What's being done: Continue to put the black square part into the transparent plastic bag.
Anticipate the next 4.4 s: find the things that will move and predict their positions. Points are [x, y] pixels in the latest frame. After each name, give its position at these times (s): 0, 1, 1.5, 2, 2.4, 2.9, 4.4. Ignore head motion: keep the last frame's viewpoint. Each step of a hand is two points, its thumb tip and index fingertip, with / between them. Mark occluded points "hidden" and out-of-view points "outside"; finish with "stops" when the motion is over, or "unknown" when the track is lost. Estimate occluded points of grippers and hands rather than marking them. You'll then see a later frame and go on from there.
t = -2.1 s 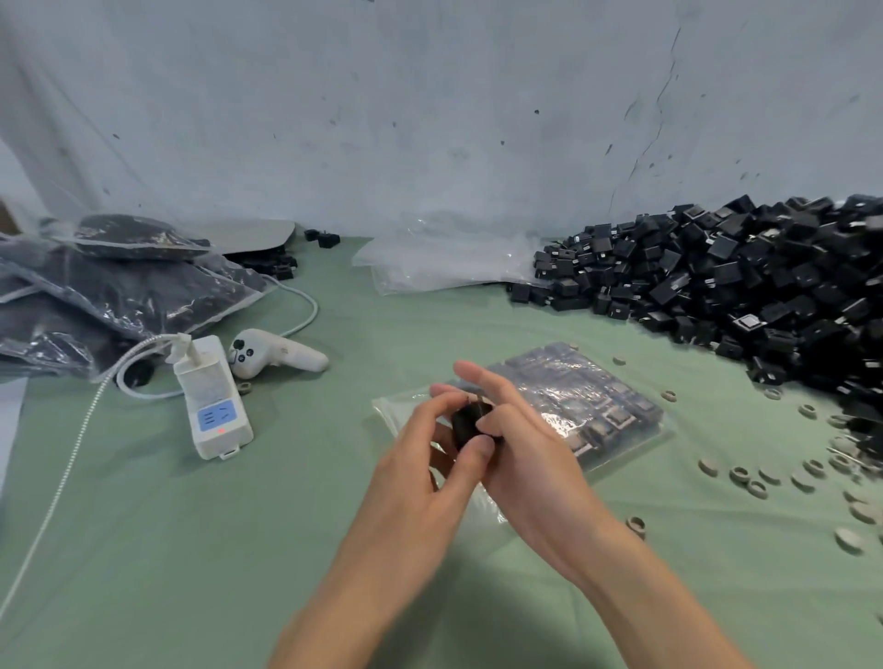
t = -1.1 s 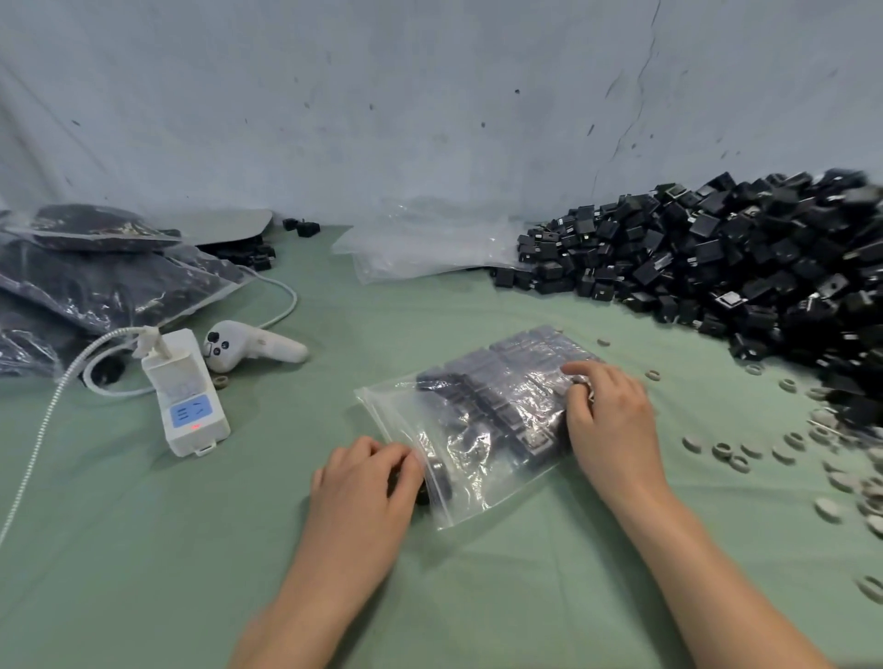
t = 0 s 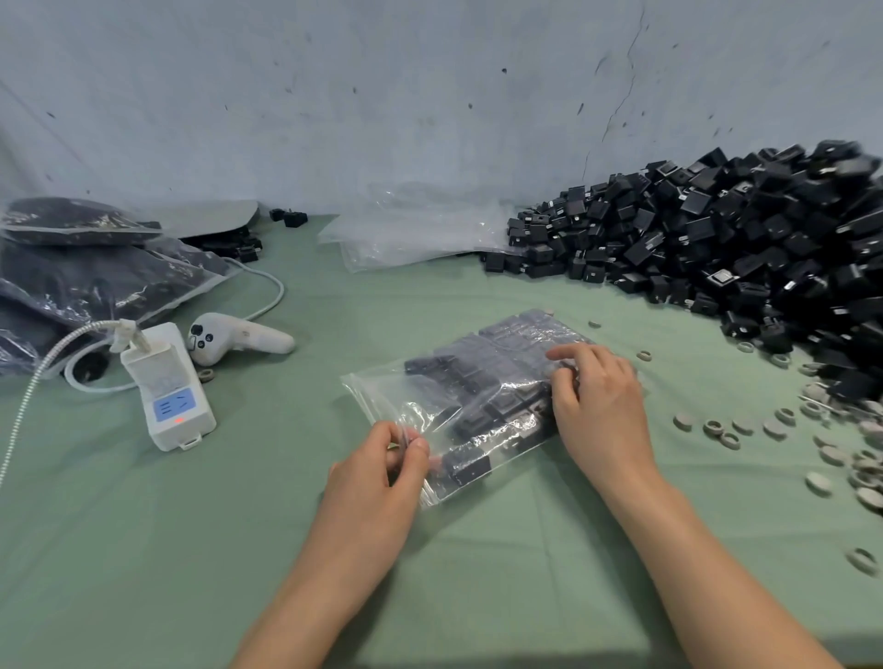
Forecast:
black square plug adapter: [465, 463] [485, 441] [489, 439] [488, 443] [488, 443] [488, 443] hidden
left hand: [422, 438]/[421, 456] [449, 449]/[420, 465] [454, 424]/[443, 449] [392, 404]/[396, 456] [393, 412]/[376, 403] [354, 400]/[353, 394] [640, 421]/[647, 421]
right hand: [567, 368]/[549, 355] [540, 379]/[526, 374] [533, 383]/[520, 381] [535, 378]/[518, 374] [558, 364]/[528, 358] [644, 351]/[626, 330] [688, 355]/[703, 393]

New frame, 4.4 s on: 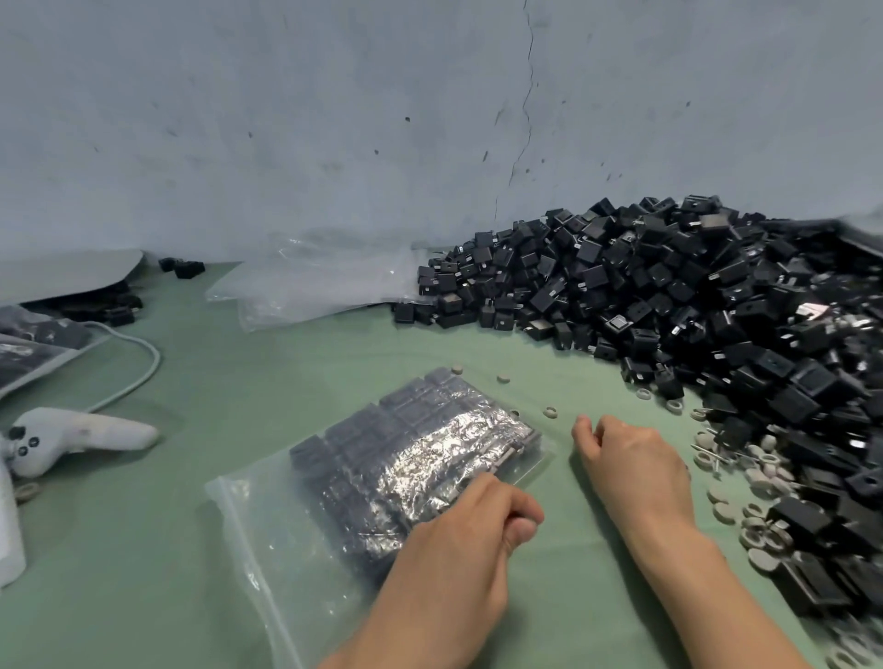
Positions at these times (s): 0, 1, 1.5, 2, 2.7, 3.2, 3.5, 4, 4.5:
small grey plastic caps: hidden [494, 453] [491, 456] [531, 455] [561, 448] [620, 437] [643, 425] hidden hidden
left hand: [530, 517]/[539, 513] [497, 458]/[504, 454] [493, 462]/[505, 456] [531, 461]/[530, 449] [542, 456]/[569, 432] [561, 391]/[568, 365] [590, 341]/[567, 308] [616, 356]/[577, 322] [624, 362]/[586, 338]
right hand: [586, 414]/[605, 450] [494, 379]/[522, 431] [487, 404]/[513, 437] [515, 411]/[534, 428] [557, 428]/[568, 420] [627, 409]/[608, 398] [645, 399]/[633, 400] [657, 389]/[649, 380] [662, 393]/[648, 386]

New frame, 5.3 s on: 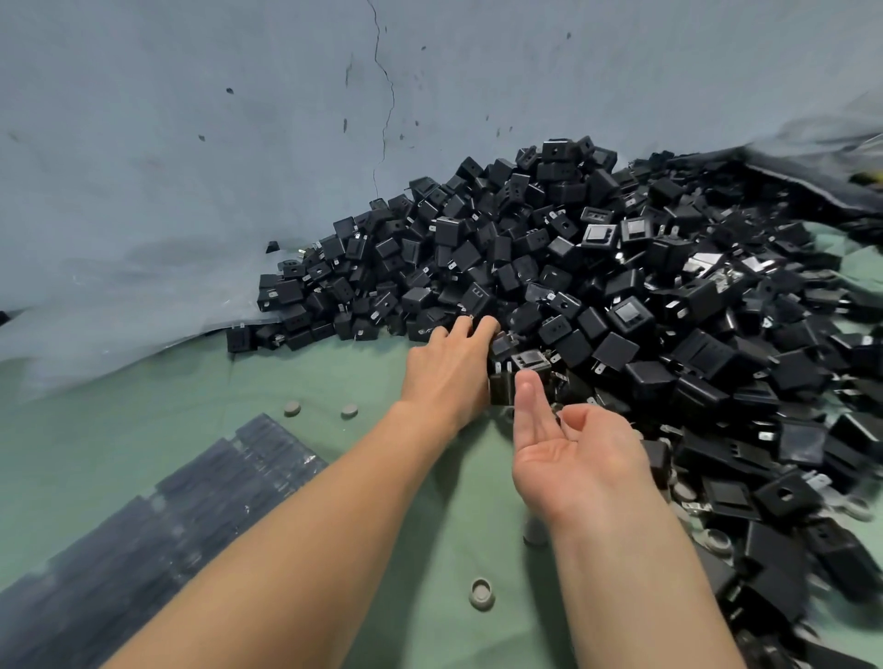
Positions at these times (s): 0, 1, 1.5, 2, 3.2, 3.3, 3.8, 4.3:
handful of black plug adapters: hidden [353, 409] [433, 410] [486, 405] [316, 485] [300, 493] [279, 525] [266, 543]
left hand: [484, 369]/[490, 323] [358, 336]/[401, 390] [480, 408]/[454, 360] [373, 338]/[392, 318] outside outside outside outside
right hand: [552, 410]/[546, 398] [403, 401]/[378, 379] [444, 390]/[415, 383] [522, 391]/[517, 357] [355, 453]/[325, 408] [337, 463]/[311, 420] [310, 487]/[277, 449] [288, 504]/[267, 456]

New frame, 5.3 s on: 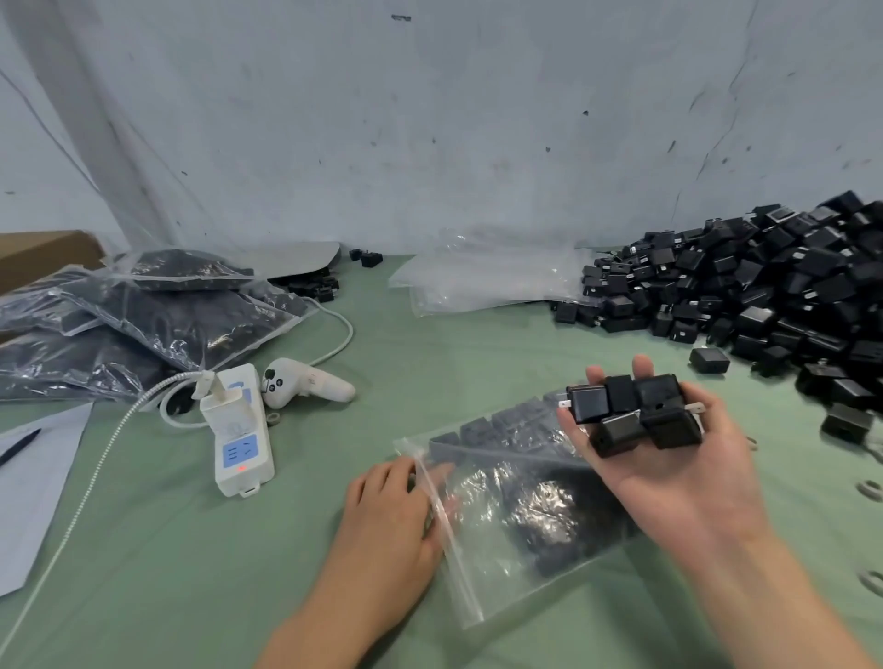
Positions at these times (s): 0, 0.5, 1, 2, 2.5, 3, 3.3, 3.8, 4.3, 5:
handful of black plug adapters: [635, 411] [626, 427] [601, 422] [613, 414] [615, 411] [607, 416] [607, 417] [606, 420] [602, 419] [548, 443]
black square plug adapter: hidden hidden hidden [400, 502] [429, 512] [447, 493] [456, 479] [460, 471] [459, 471] hidden
black square plug adapter: hidden hidden hidden hidden hidden hidden hidden hidden [582, 438] [517, 483]
left hand: [450, 496]/[453, 454] [447, 494]/[450, 450] [378, 442]/[411, 440] [409, 514]/[404, 466] [450, 542]/[421, 500] [452, 516]/[443, 496] [446, 501]/[441, 483] [452, 486]/[432, 463] [374, 473]/[402, 464] [543, 502]/[530, 445]
right hand: [669, 379]/[640, 360] [663, 394]/[634, 374] [627, 389]/[607, 374] [627, 385]/[609, 365] [630, 383]/[606, 362] [620, 385]/[596, 370] [621, 386]/[597, 372] [620, 389]/[595, 376] [617, 386]/[594, 376] [558, 403]/[535, 395]

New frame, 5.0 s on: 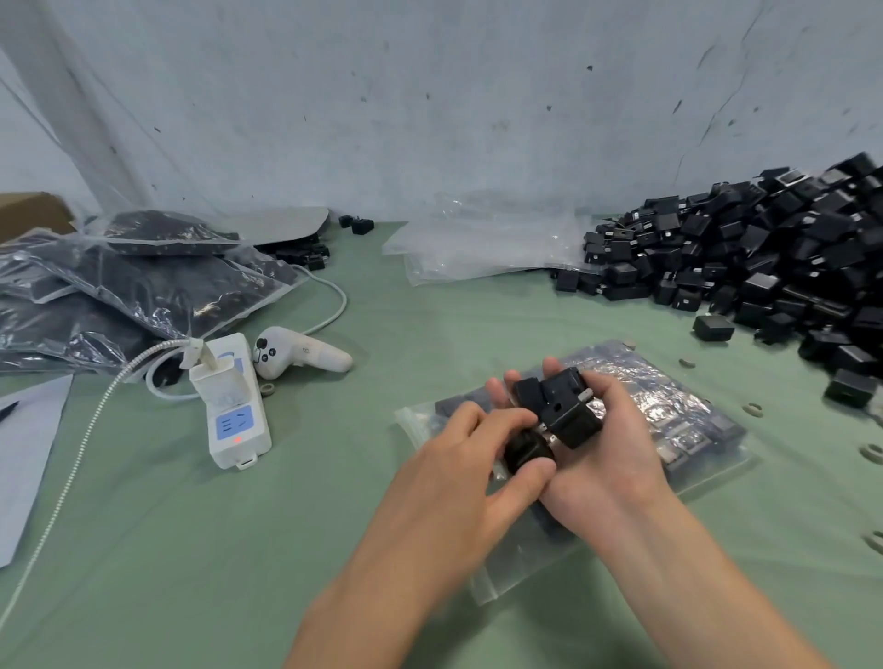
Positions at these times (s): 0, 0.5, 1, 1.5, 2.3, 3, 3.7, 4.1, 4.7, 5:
handful of black plug adapters: [557, 410] [585, 392] [593, 385] [600, 385] [609, 383] [618, 391] [587, 375] [662, 400] [719, 437] [724, 442]
black square plug adapter: [527, 450] [377, 444] [411, 493] [427, 502] [465, 470] [492, 453] hidden hidden hidden hidden
black square plug adapter: hidden hidden hidden hidden hidden [607, 408] [497, 412] [378, 456] [433, 520] [445, 514]
left hand: [558, 468]/[542, 412] [387, 435]/[368, 416] [405, 524]/[424, 491] [419, 527]/[413, 517] [488, 487]/[462, 484] [399, 436]/[417, 434] [486, 382]/[486, 386] [355, 431]/[370, 446] [444, 533]/[444, 487] [455, 532]/[452, 485]
right hand: [568, 369]/[544, 361] [601, 359]/[577, 347] [610, 352]/[586, 341] [616, 351]/[592, 339] [626, 350]/[603, 338] [636, 358]/[613, 347] [606, 348]/[583, 343] [688, 373]/[656, 367] [748, 413]/[707, 402] [752, 419]/[710, 404]

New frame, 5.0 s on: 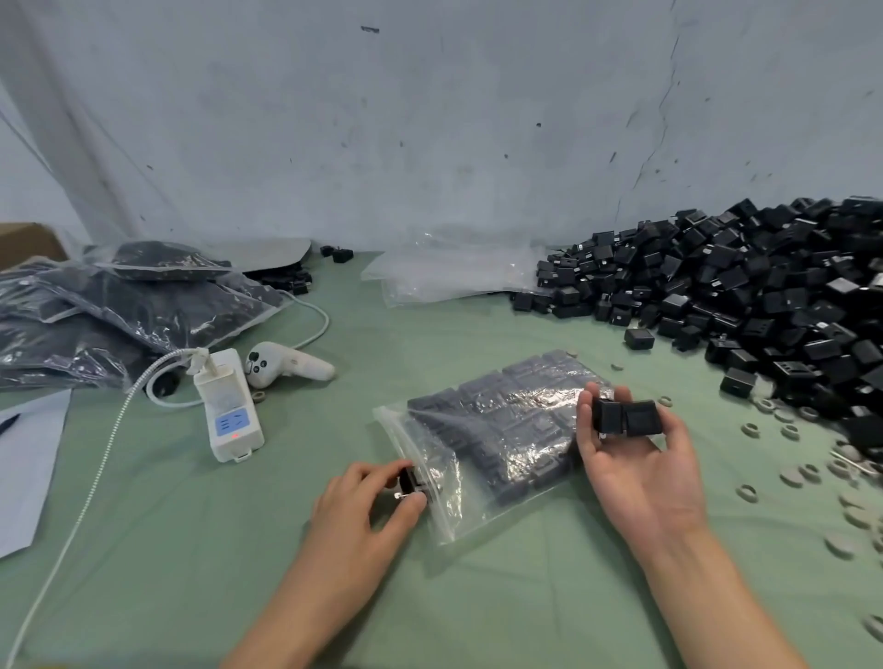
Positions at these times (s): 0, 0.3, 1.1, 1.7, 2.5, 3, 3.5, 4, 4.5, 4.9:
handful of black plug adapters: [626, 417] [601, 402] [583, 393] [546, 387] [530, 406] [573, 388] stops
black square plug adapter: [413, 480] [425, 470] [445, 465] hidden hidden hidden hidden hidden hidden hidden
black square plug adapter: hidden hidden hidden [529, 391] [395, 401] [395, 482] [416, 497] [447, 496] [467, 504] [476, 498]
left hand: [421, 494]/[418, 458] [432, 479]/[421, 446] [455, 475]/[439, 457] [375, 420]/[387, 421] [409, 400]/[409, 378] [403, 465]/[401, 465] [413, 484]/[431, 480] [432, 487]/[434, 490] [427, 484]/[415, 491] [445, 488]/[473, 484]
right hand: [645, 398]/[616, 388] [621, 381]/[590, 377] [605, 369]/[573, 365] [566, 362]/[534, 364] [535, 372]/[516, 390] [548, 395]/[561, 364] [553, 399]/[560, 372] stops

